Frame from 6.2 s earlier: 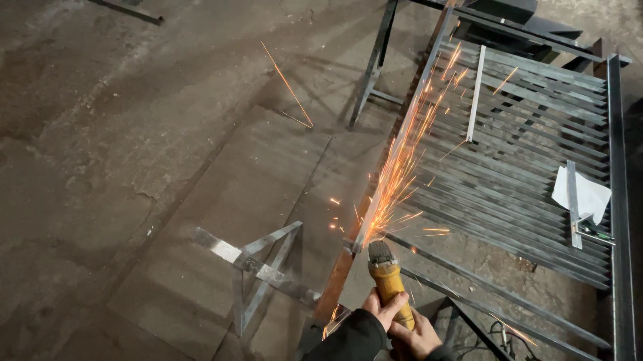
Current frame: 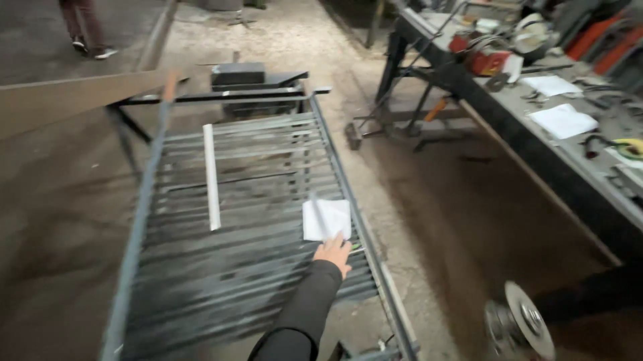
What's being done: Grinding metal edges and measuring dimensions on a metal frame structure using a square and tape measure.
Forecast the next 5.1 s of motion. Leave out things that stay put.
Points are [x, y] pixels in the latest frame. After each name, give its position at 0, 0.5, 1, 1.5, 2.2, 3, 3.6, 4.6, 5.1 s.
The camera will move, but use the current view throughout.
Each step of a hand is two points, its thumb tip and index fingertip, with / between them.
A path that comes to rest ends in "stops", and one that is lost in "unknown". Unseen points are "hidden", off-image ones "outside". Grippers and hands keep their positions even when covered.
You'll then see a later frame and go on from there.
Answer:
metal combination square: [323, 226] [331, 221] [295, 250] [233, 348] outside outside outside outside outside
left hand: [348, 264]/[348, 245] [352, 246]/[353, 239] [309, 284]/[314, 270] outside outside outside outside outside outside

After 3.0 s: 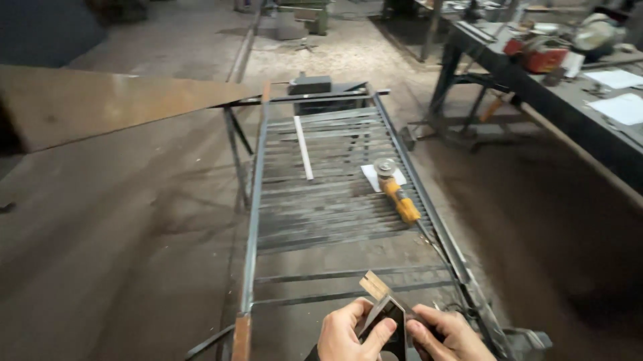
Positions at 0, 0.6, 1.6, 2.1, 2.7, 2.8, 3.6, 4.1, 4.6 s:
metal combination square: [390, 306] [446, 315] [468, 310] [466, 303] [484, 320] [487, 322] [471, 320] [470, 318] [464, 317]
left hand: [390, 324]/[386, 314] [435, 317]/[430, 327] [426, 313]/[393, 277] [435, 330]/[402, 285] [399, 317]/[398, 294] [396, 299]/[404, 294] [409, 318]/[416, 319] [409, 321]/[408, 327] [409, 324]/[411, 336]
right hand: [409, 328]/[408, 332] [452, 343]/[458, 340] [438, 314]/[423, 304] [438, 311]/[421, 306] [456, 323]/[435, 307] [463, 331]/[439, 317] [454, 337]/[425, 352] [445, 336]/[416, 348] [437, 343]/[415, 351]

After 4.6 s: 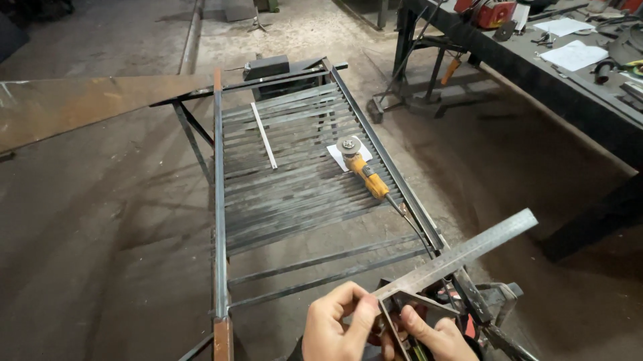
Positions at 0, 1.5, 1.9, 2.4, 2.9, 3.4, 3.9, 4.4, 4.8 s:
metal combination square: [427, 281] [310, 269] [299, 259] [299, 228] [224, 259] [115, 330] [79, 353] [100, 337] [102, 329]
left hand: [373, 296]/[376, 308] [290, 328]/[300, 335] [291, 331]/[297, 333] [262, 307]/[277, 294] [183, 350]/[189, 308] outside outside outside outside
right hand: [408, 309]/[390, 320] [329, 316]/[319, 316] [322, 308]/[312, 307] [316, 280]/[305, 265] [256, 301]/[241, 290] [168, 353]/[145, 355] outside outside outside

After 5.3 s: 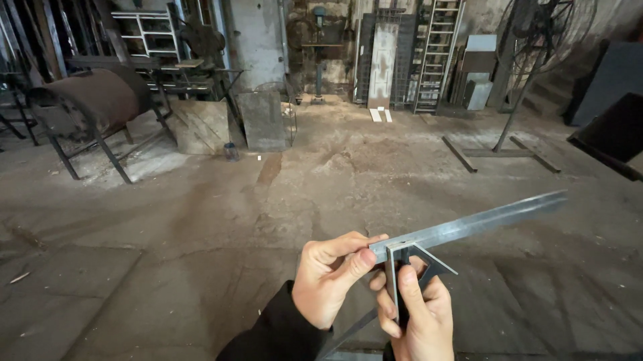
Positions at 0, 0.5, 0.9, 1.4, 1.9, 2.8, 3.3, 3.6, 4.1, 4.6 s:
metal combination square: [437, 238] [426, 233] [425, 233] [426, 232] [433, 231] [438, 233] [444, 238] [447, 245] [459, 258] [467, 270]
left hand: [373, 254]/[389, 245] [373, 252]/[388, 242] [371, 251]/[388, 243] [373, 250]/[389, 243] [377, 251]/[389, 244] [379, 250]/[385, 253] [380, 253]/[388, 255] [382, 255]/[390, 257] [387, 263]/[394, 261] [391, 268]/[397, 268]
right hand: [411, 269]/[394, 266] [409, 265]/[388, 264] [407, 264]/[387, 265] [408, 264]/[388, 264] [411, 263]/[392, 265] [414, 263]/[395, 264] [420, 267]/[403, 266] [418, 271]/[407, 271] [422, 283]/[409, 283] [428, 290]/[415, 291]

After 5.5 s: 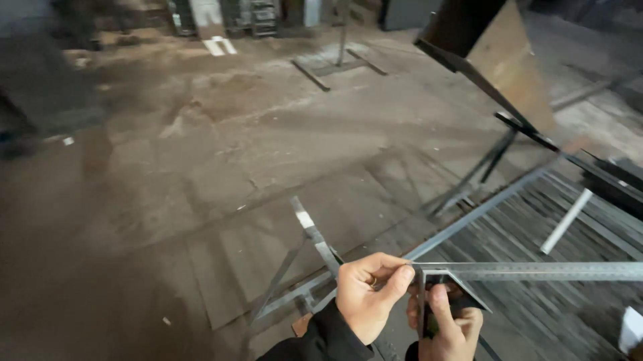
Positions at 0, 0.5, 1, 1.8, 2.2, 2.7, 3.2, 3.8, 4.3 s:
metal combination square: [472, 276] [469, 322] [437, 330] [370, 294] [370, 278] [357, 268] [340, 259] [366, 279] [368, 277]
left hand: [406, 270]/[413, 272] [392, 292]/[398, 295] [348, 295]/[369, 275] [345, 327]/[351, 311] [349, 308]/[348, 302] [342, 290]/[339, 293] [324, 284]/[324, 283] [342, 299]/[342, 296] [344, 297]/[346, 291]
right hand: [436, 288]/[430, 283] [435, 326]/[424, 320] [397, 341]/[411, 337] [382, 285]/[383, 272] [422, 301]/[428, 295] [353, 340]/[362, 321] [331, 333]/[331, 308] unknown

